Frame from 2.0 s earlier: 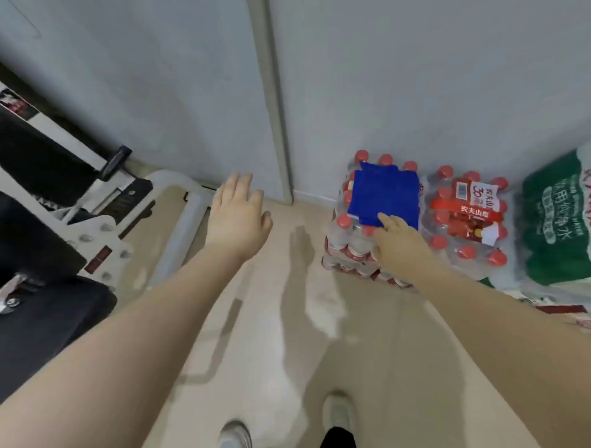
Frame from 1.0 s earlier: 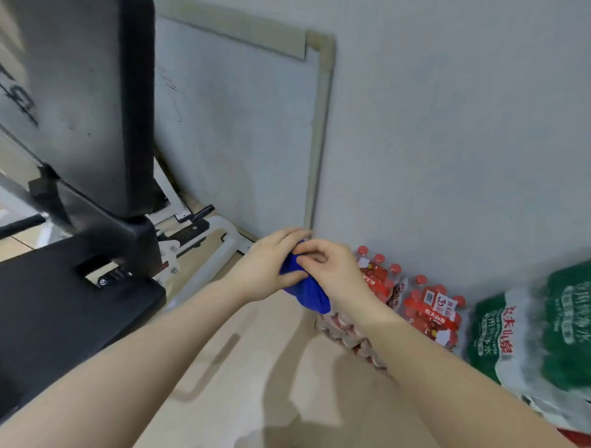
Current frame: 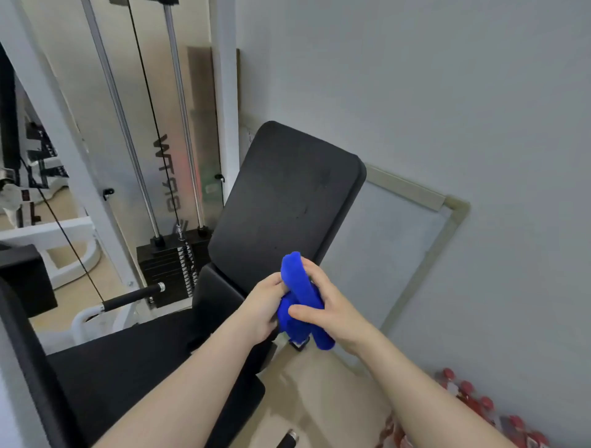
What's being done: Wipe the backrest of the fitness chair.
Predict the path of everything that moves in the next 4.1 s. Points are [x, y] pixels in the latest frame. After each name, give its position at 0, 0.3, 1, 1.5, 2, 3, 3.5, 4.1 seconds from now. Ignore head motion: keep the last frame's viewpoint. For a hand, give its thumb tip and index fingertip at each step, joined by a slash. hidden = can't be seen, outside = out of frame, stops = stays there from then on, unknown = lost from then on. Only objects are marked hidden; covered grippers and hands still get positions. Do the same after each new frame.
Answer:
blue towel: [301, 300] [307, 265] [353, 202] [337, 206] [340, 186] [324, 156] [316, 132] [293, 139]
left hand: [302, 282]/[310, 288] [312, 248]/[322, 244] [295, 228]/[276, 181] [295, 228]/[281, 184] [274, 203]/[281, 182] [270, 200]/[246, 160] [254, 210]/[242, 162] [256, 210]/[237, 164]
right hand: [289, 307]/[282, 274] [305, 248]/[294, 230] [347, 207]/[338, 199] [330, 205]/[322, 204] [331, 191]/[318, 179] [305, 159]/[298, 148] [297, 132]/[294, 129] [271, 146]/[269, 141]

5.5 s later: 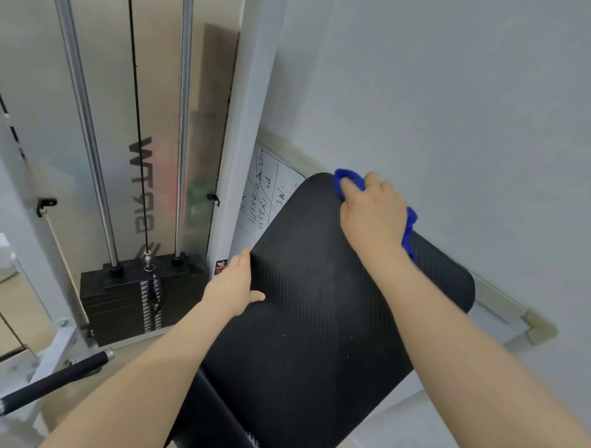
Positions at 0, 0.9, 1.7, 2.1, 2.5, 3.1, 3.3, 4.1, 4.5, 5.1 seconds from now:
blue towel: [377, 203] [331, 206] [330, 249] [327, 269] [334, 287] [380, 261] [357, 312] [392, 313] [423, 306] [415, 371]
left hand: [266, 293]/[249, 251] [264, 292]/[247, 249] [266, 302]/[248, 254] [282, 322]/[250, 256] [284, 321]/[247, 258] [301, 325]/[265, 271] [318, 335]/[265, 271] [312, 337]/[278, 288] [326, 361]/[289, 299] [328, 365]/[289, 301]
right hand: [359, 208]/[358, 199] [306, 210]/[310, 200] [303, 243]/[301, 238] [299, 264]/[293, 257] [308, 296]/[300, 286] [356, 268]/[351, 261] [327, 315]/[317, 297] [375, 313]/[363, 298] [401, 306]/[398, 296] [394, 373]/[384, 350]

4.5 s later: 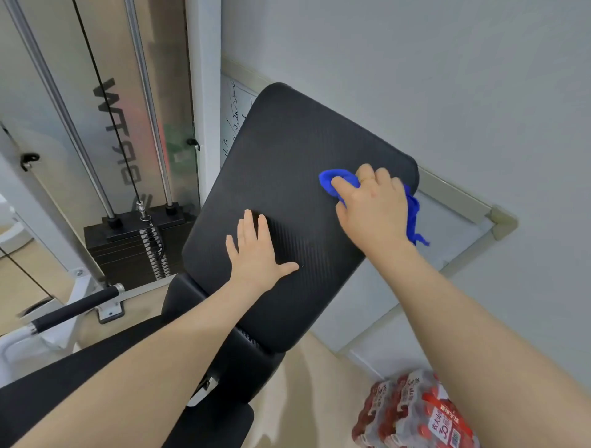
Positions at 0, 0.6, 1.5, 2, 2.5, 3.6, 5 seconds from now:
blue towel: [374, 199] [369, 257] [355, 269] [338, 269] [329, 272] [309, 231] [270, 200]
left hand: [295, 261]/[258, 211] [298, 265]/[258, 214] [270, 273]/[261, 213] [270, 267]/[254, 219] [272, 279]/[229, 236] [236, 272]/[226, 233] [217, 235]/[202, 202]
right hand: [355, 202]/[352, 192] [351, 261]/[342, 243] [337, 273]/[321, 262] [308, 276]/[295, 264] [304, 276]/[294, 268] [296, 242]/[288, 228] [252, 206]/[247, 190]

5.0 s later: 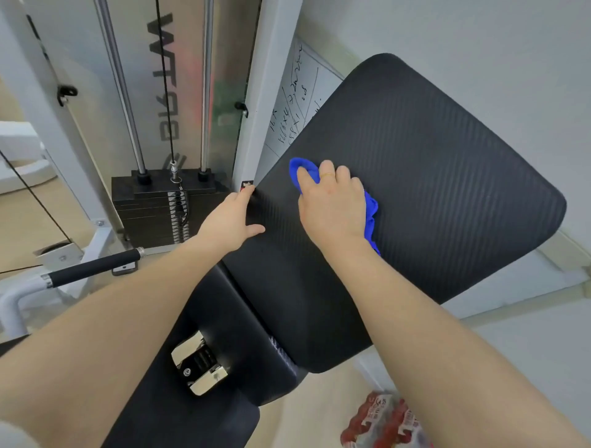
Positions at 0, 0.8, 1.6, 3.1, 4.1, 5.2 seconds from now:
blue towel: [337, 199] [308, 192] [292, 216] [359, 247] [392, 290] [368, 365]
left hand: [264, 225]/[252, 183] [260, 229]/[249, 205] [231, 238]/[235, 205] [281, 282]/[247, 242] [303, 303]/[249, 265] [288, 321]/[273, 285]
right hand: [314, 201]/[311, 181] [282, 181]/[277, 174] [261, 206]/[256, 198] [340, 250]/[332, 237] [377, 294]/[364, 287] [349, 374]/[337, 351]

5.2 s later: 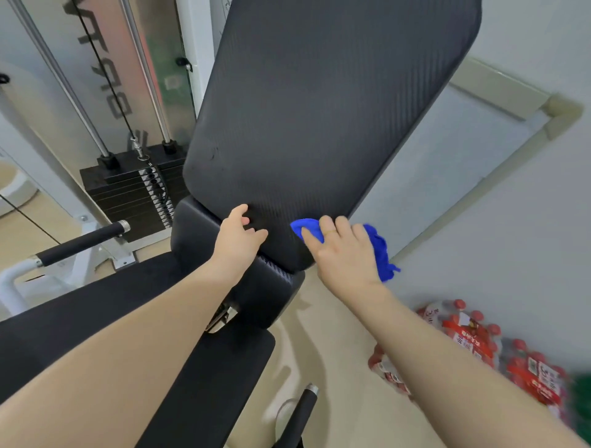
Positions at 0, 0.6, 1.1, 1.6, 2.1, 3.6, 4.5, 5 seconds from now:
blue towel: [348, 245] [344, 223] [293, 201] [259, 167] [239, 151] [217, 169] [231, 187] [238, 196]
left hand: [265, 227]/[245, 201] [271, 238]/[244, 205] [231, 207]/[231, 195] [205, 187]/[172, 156] [211, 187]/[186, 153] [200, 222]/[186, 199] [202, 221]/[182, 192] [201, 224]/[181, 195]
right hand: [333, 258]/[317, 241] [328, 224]/[315, 222] [271, 205]/[266, 205] [239, 172]/[232, 173] [222, 157]/[216, 157] [194, 175]/[199, 186] [212, 198]/[213, 202] [209, 201]/[211, 206]

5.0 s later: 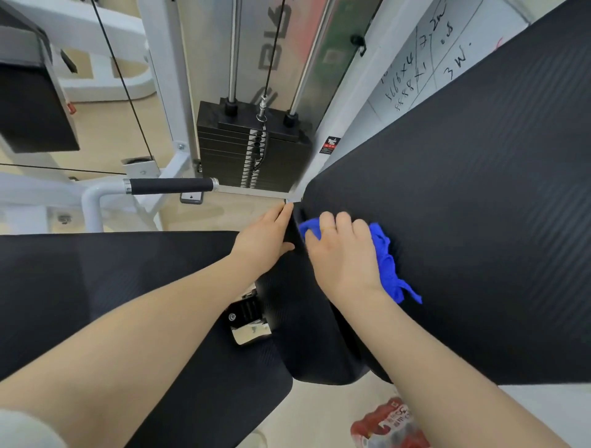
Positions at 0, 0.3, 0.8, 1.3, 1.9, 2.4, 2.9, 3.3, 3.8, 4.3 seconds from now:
blue towel: [358, 251] [377, 227] [393, 254] [402, 314] [412, 364] [433, 351] [492, 326] [590, 346] outside outside
left hand: [292, 241]/[289, 198] [286, 233]/[288, 197] [296, 273]/[310, 238] [292, 295]/[311, 249] [282, 299]/[307, 251] [304, 331]/[325, 285] [293, 327]/[326, 285] [340, 320]/[334, 278] [557, 361]/[535, 309] [564, 338]/[540, 310]
right hand: [325, 242]/[319, 239] [352, 217]/[345, 216] [363, 248]/[356, 247] [357, 308]/[354, 311] [399, 379]/[388, 376] [418, 356]/[408, 348] [468, 334]/[457, 316] [566, 356]/[550, 330] outside outside

